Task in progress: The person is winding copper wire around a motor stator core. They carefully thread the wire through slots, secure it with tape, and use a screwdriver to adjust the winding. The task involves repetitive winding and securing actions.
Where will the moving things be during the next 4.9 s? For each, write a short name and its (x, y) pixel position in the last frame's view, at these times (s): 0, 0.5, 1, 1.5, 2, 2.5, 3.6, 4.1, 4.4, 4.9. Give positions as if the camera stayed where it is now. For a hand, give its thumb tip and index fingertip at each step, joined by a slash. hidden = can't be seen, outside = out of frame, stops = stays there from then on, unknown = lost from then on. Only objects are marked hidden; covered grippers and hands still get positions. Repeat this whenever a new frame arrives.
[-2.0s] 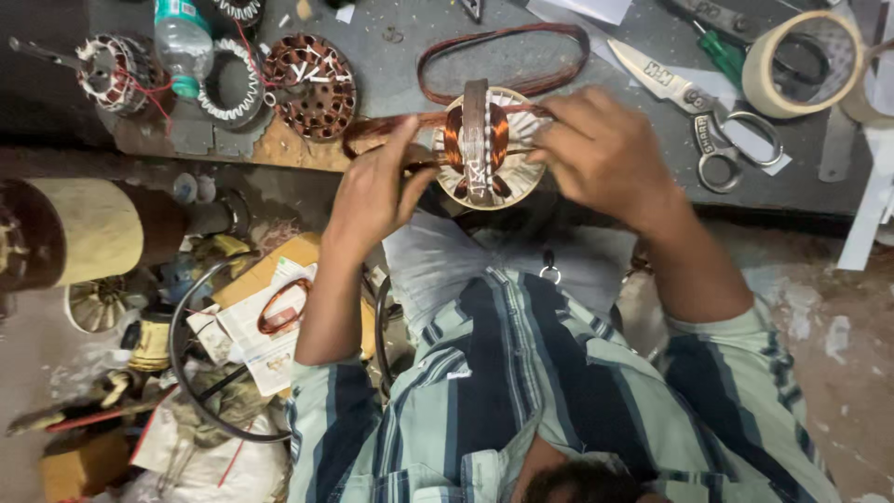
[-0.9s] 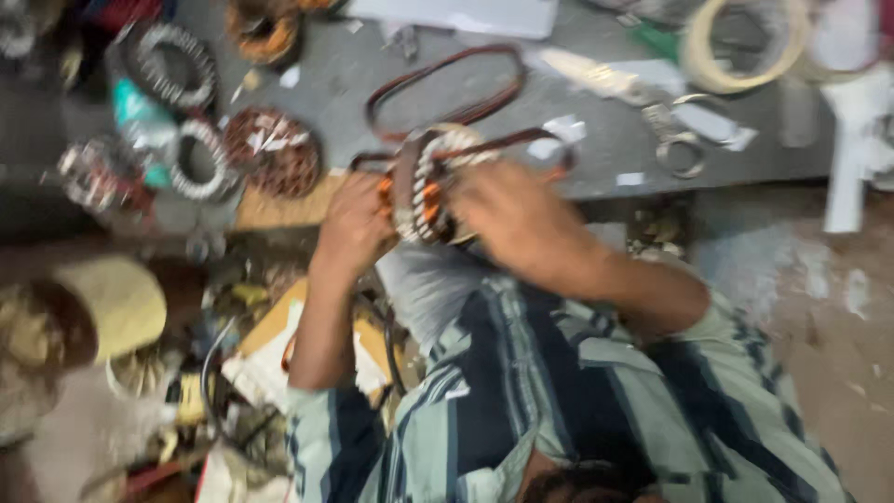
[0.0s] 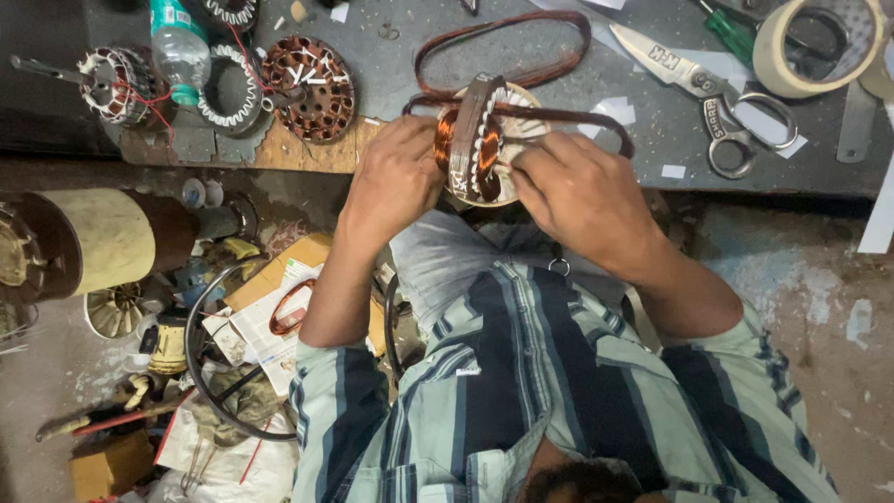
motor stator core with copper windings: (471, 138) (472, 135) (473, 138) (482, 138) (477, 139) (476, 146) (484, 134) (502, 122) (503, 124) (509, 122)
long copper wire coil loop: (548, 117) (550, 115) (536, 115) (521, 138) (534, 149) (525, 172) (568, 146) (577, 130) (581, 135) (587, 123)
left hand: (438, 170)/(444, 154) (438, 167)/(444, 152) (410, 144)/(412, 109) (448, 109)/(468, 79) (469, 137)/(458, 118) (466, 133)/(461, 113) (459, 144)/(470, 101) (469, 119)/(478, 85) (470, 123)/(478, 90) (463, 122)/(475, 103)
right hand: (512, 177)/(521, 165) (508, 167)/(513, 156) (532, 175)/(541, 138) (534, 133)/(538, 117) (559, 130)/(561, 127) (543, 140)/(528, 128) (637, 163)/(626, 148) (531, 183)/(520, 175) (579, 204)/(553, 193) (616, 207)/(579, 193)

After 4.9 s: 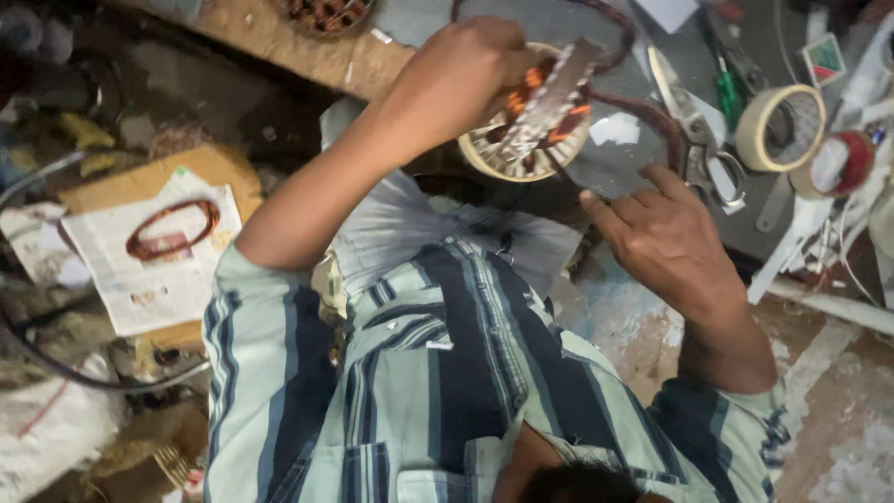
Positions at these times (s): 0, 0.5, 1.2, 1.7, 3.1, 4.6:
motor stator core with copper windings: (548, 103) (525, 107) (513, 114) (505, 114) (543, 105) (612, 127)
long copper wire coil loop: (629, 133) (611, 139) (616, 150) (610, 154) (594, 128) hidden
left hand: (508, 84)/(528, 69) (505, 99)/(524, 83) (484, 77)/(547, 62) (467, 7)/outside (507, 80)/(541, 32) (578, 85)/(605, 36)
right hand: (617, 219)/(588, 195) (673, 151)/(704, 99) (671, 165)/(685, 123) (669, 171)/(679, 135) (560, 148)/(596, 99) (609, 132)/(621, 101)

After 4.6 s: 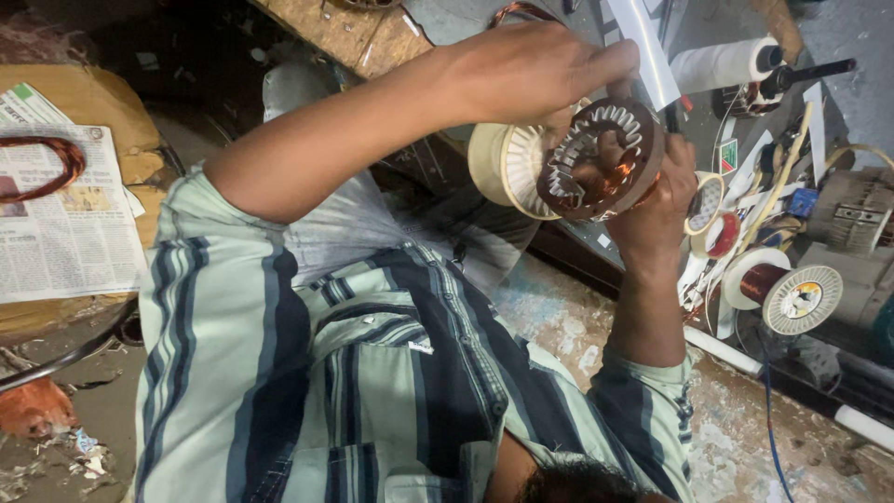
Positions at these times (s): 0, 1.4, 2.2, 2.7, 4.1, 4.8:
motor stator core with copper windings: (601, 159) (589, 117) (589, 117) (589, 117) (614, 150) (621, 147)
long copper wire coil loop: hidden (563, 219) (592, 256) (547, 223) (568, 189) (570, 188)
left hand: (572, 112)/(608, 76) (583, 186)/(622, 158) (585, 228)/(610, 220) (506, 211)/(522, 207) (513, 126)/(536, 112) (513, 130)/(539, 119)
right hand: (582, 162)/(601, 137) (594, 231)/(598, 202) (550, 238)/(532, 201) (533, 197)/(547, 170) (567, 187)/(578, 175) (570, 206)/(592, 182)

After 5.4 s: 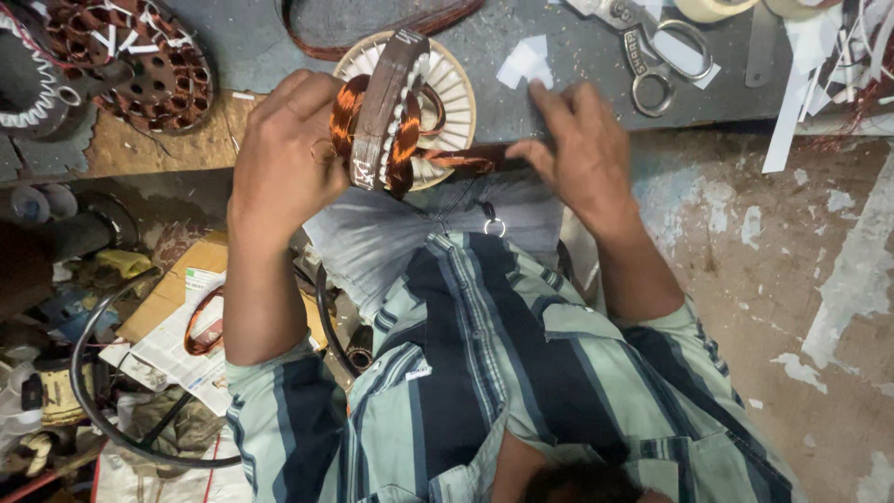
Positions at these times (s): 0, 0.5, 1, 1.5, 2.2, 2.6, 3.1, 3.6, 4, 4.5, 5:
motor stator core with copper windings: (383, 112) (377, 115) (376, 124) (371, 121) (361, 132) (360, 128) (328, 146) (335, 124) (344, 118) (353, 123) (357, 121)
long copper wire coil loop: (447, 142) (443, 146) (454, 157) (456, 157) (461, 147) (471, 124) (430, 165) (441, 148) (456, 146) (439, 126) (425, 144)
small white insulation paper piece: (539, 75) (556, 83) (546, 88) (554, 106) hidden hidden hidden hidden hidden hidden hidden
left hand: (335, 140)/(346, 115) (340, 142)/(349, 121) (333, 143)/(342, 119) (326, 143)/(334, 122) (320, 128)/(337, 112) (333, 130)/(342, 117) (329, 143)/(328, 108) (330, 106)/(355, 92) (323, 110)/(347, 87) (334, 115)/(341, 102) (331, 107)/(341, 78)
right hand: (515, 153)/(540, 89) (569, 79)/(576, 72) (589, 61)/(592, 57) (552, 122)/(564, 88) (445, 162)/(455, 157) (438, 132)/(451, 138) (457, 155)/(464, 147) (437, 99)/(430, 95) (448, 102)/(455, 84) (438, 89)/(436, 75) (425, 111)/(425, 101)

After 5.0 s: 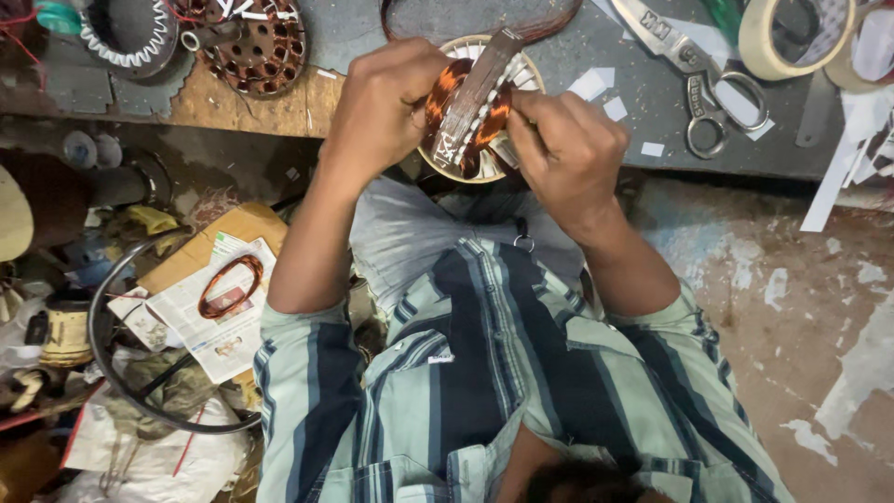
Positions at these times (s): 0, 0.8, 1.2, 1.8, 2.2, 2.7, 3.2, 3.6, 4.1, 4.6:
motor stator core with copper windings: (472, 101) (476, 102) (467, 110) (488, 105) (482, 104) (478, 101) (477, 92) (484, 87) (465, 94) (475, 98)
long copper wire coil loop: (508, 140) (537, 142) (550, 143) (550, 143) (550, 143) (550, 143) (547, 149) (544, 154) (540, 160) (525, 157)
small white insulation paper piece: (615, 109) (615, 109) (629, 111) (652, 114) (669, 116) (599, 128) hidden hidden hidden hidden
left hand: (427, 96)/(446, 71) (432, 101)/(454, 67) (455, 92)/(453, 69) (455, 103)/(473, 59) (439, 97)/(471, 54) (434, 90)/(452, 59) (432, 77)/(451, 51) (434, 83)/(453, 57) (494, 153)/(440, 105) (515, 137)/(437, 118)
right hand: (514, 112)/(519, 102) (517, 113)/(525, 99) (573, 118)/(574, 97) (649, 145)/(652, 127) (666, 133)/(684, 103) (603, 134)/(609, 122) (521, 97)/(530, 94) (534, 88)/(542, 81) (550, 126)/(549, 99) (557, 141)/(542, 121)

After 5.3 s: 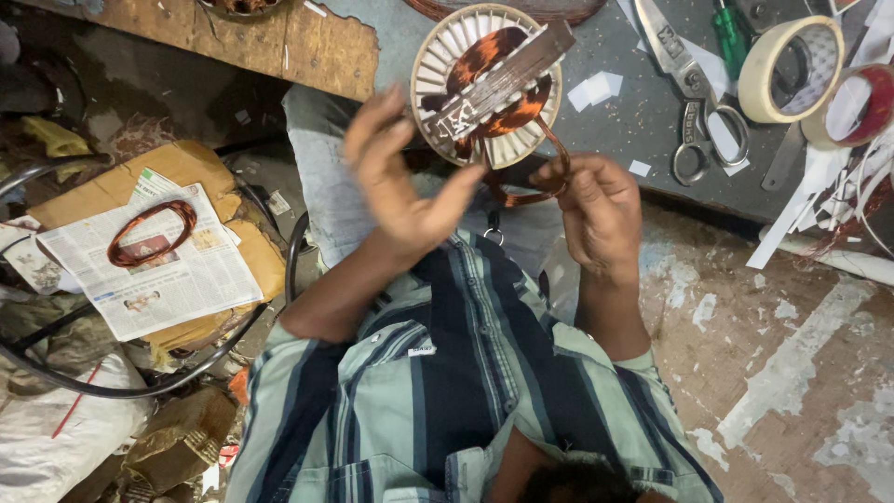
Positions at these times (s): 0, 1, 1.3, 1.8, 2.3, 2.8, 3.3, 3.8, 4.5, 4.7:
motor stator core with copper windings: (500, 85) (500, 85) (500, 85) (500, 85) (500, 85) (500, 85) (515, 77) (514, 73) (498, 71) (498, 76)
long copper wire coil loop: (528, 168) (531, 170) (534, 170) (536, 162) (530, 161) (540, 146) (531, 142) (562, 76) (554, 69) (553, 73)
left hand: (470, 167)/(405, 128) (503, 195)/(520, 187) (504, 196)/(520, 187) (512, 204)/(513, 193) (537, 261)/(567, 261) (509, 191)/(519, 168) (443, 66)/outside (483, 147)/outside outside (447, 17)/outside
right hand: (583, 173)/(563, 165) (578, 180)/(585, 173) (617, 154)/(612, 146) (575, 181)/(566, 174) (505, 217)/(499, 172) (562, 156)/(581, 144) (497, 163)/(494, 128) (535, 117)/(545, 92) (526, 119)/(537, 96) (523, 121)/(535, 92)

